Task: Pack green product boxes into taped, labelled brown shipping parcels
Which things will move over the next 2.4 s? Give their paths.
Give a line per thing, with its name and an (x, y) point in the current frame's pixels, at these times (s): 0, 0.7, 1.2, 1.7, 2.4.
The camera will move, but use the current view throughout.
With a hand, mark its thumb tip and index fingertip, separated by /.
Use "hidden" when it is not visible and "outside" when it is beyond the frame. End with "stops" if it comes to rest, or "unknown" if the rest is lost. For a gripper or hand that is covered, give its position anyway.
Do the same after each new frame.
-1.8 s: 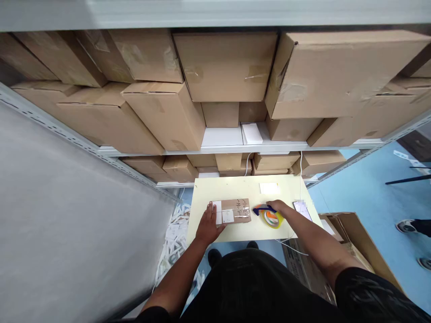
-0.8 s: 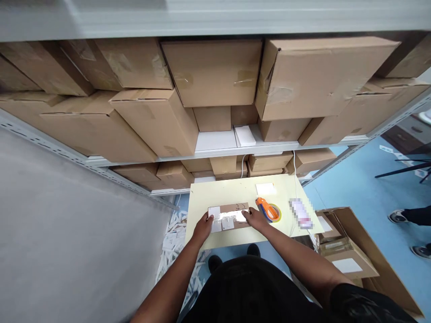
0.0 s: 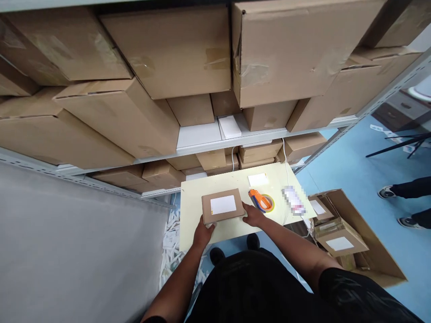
orange and blue tape dispenser: (261, 201) (258, 200) (249, 225) (265, 240) (275, 238)
left hand: (214, 223)/(208, 214) (237, 208)/(236, 206) (239, 209)/(238, 213) (258, 219)/(256, 229) (259, 224)/(258, 229)
right hand: (245, 220)/(241, 203) (263, 207)/(261, 207) (258, 234)/(257, 233) (271, 238)/(277, 249) (281, 234)/(288, 246)

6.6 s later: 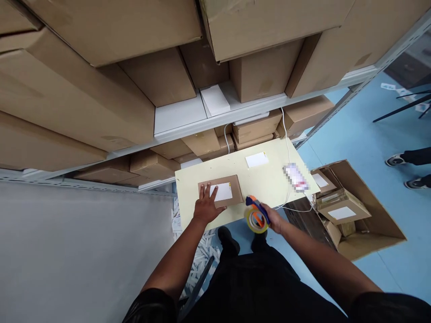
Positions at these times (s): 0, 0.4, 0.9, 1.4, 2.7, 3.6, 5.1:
orange and blue tape dispenser: (257, 214) (254, 194) (256, 210) (255, 202) (240, 232) (269, 186) (267, 186)
left hand: (225, 207)/(216, 186) (228, 220)/(225, 197) (232, 211)/(222, 190) (231, 216)/(227, 197) (230, 203)/(220, 187) unknown
right hand: (259, 202)/(254, 208) (257, 186)/(251, 190) (261, 199)/(256, 205) (260, 193)/(254, 198) (236, 225)/(244, 228) (257, 205)/(254, 191) (249, 191)/(251, 186)

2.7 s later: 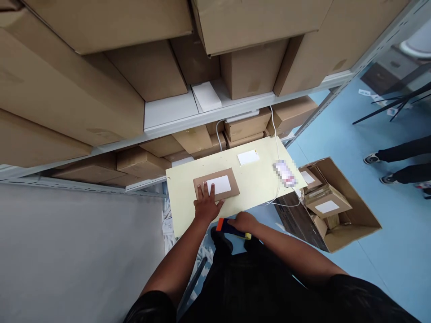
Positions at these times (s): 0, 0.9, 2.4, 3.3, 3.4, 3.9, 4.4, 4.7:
orange and blue tape dispenser: (232, 227) (260, 182) (258, 181) (158, 98) (154, 102) (160, 105) stops
right hand: (228, 221)/(236, 223) (249, 201)/(246, 187) (241, 186)/(242, 183) (171, 116)/(171, 108) (162, 115)/(163, 109) (221, 160)/(221, 155) (229, 184)/(230, 184) (230, 185)/(230, 184)

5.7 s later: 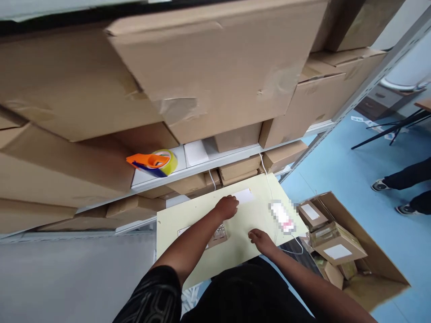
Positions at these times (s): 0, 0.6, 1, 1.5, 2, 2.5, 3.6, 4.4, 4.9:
white shipping label: (243, 196) (243, 196) (243, 196) (243, 196) (243, 197) (239, 198) (224, 207) (191, 252) (193, 252)
left hand: (235, 210)/(236, 208) (244, 202)/(244, 199) (243, 202)/(243, 199) (241, 200)/(242, 202) (236, 197)/(237, 192) (228, 189)/(227, 192) (172, 240)/(180, 241) outside outside
right hand: (248, 232)/(248, 239) (261, 231)/(259, 234) (260, 229)/(258, 232) (259, 229)/(257, 233) (252, 217)/(251, 220) (238, 202)/(234, 194) (203, 230)/(205, 234) (140, 315)/(148, 305) (144, 311)/(151, 307)

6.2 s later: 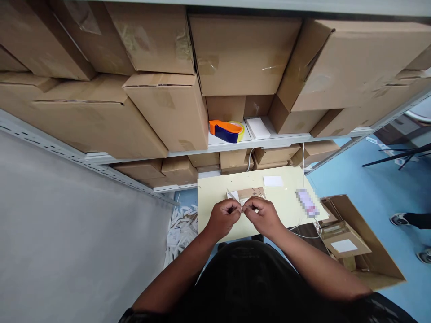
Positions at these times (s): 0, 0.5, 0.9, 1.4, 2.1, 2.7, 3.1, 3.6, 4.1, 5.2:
small brown shipping parcel: (246, 196) (246, 196) (246, 196) (246, 196) (246, 196) (246, 196) (245, 201) (245, 193) (283, 179) (331, 209)
white shipping label: (240, 202) (247, 209) (251, 200) (240, 207) (248, 207) (245, 200) (244, 201) (246, 193) (292, 180) hidden
white label backing paper: hidden (220, 219) (184, 242) hidden hidden hidden hidden hidden hidden hidden
left hand: (240, 211)/(240, 214) (204, 228)/(205, 229) (176, 248)/(175, 255) (223, 225)/(221, 224) (236, 218)/(234, 223) (235, 203)/(233, 209) (231, 204)/(225, 201) (233, 201)/(228, 194) (275, 183)/(270, 172) (378, 195)/(369, 192)
right hand: (244, 208)/(244, 212) (258, 197)/(257, 200) (259, 195)/(259, 198) (246, 201)/(248, 204) (260, 209)/(261, 214) (257, 199)/(258, 205) (259, 200)/(263, 197) (265, 193)/(266, 193) (319, 190)/(318, 192) (410, 245)/(402, 246)

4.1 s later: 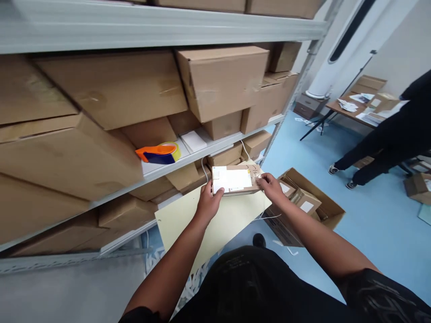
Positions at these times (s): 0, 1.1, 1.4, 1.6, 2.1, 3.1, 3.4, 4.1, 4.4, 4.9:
small brown shipping parcel: (236, 179) (286, 185) (286, 185) hidden hidden hidden hidden hidden hidden hidden
left hand: (221, 188)/(216, 180) (302, 163)/(297, 163) (278, 167)/(274, 166) (253, 174)/(250, 173) (218, 214)/(216, 215) outside outside outside outside outside
right hand: (258, 178)/(260, 180) (335, 189)/(332, 192) (317, 185)/(314, 189) (300, 179)/(297, 182) (254, 176)/(253, 178) outside/(220, 322) outside unknown

